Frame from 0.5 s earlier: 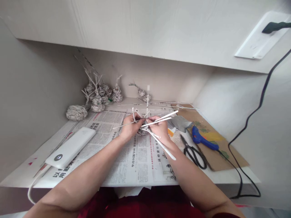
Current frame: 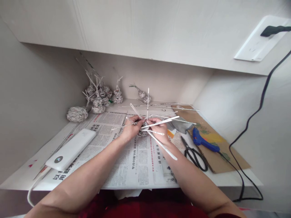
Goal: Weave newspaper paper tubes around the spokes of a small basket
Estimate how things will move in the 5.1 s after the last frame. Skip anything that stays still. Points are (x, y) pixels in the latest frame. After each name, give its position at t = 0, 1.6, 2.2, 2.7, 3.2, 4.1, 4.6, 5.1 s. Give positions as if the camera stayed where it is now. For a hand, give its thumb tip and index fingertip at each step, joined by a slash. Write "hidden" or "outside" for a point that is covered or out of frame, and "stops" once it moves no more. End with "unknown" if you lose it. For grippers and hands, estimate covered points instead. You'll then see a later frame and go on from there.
right hand: (147, 120)/(148, 121) (146, 122)/(146, 126) (147, 121)/(148, 125) (148, 121)/(151, 126) (147, 121)/(148, 127) (145, 123)/(146, 123) (146, 121)/(147, 123) unknown

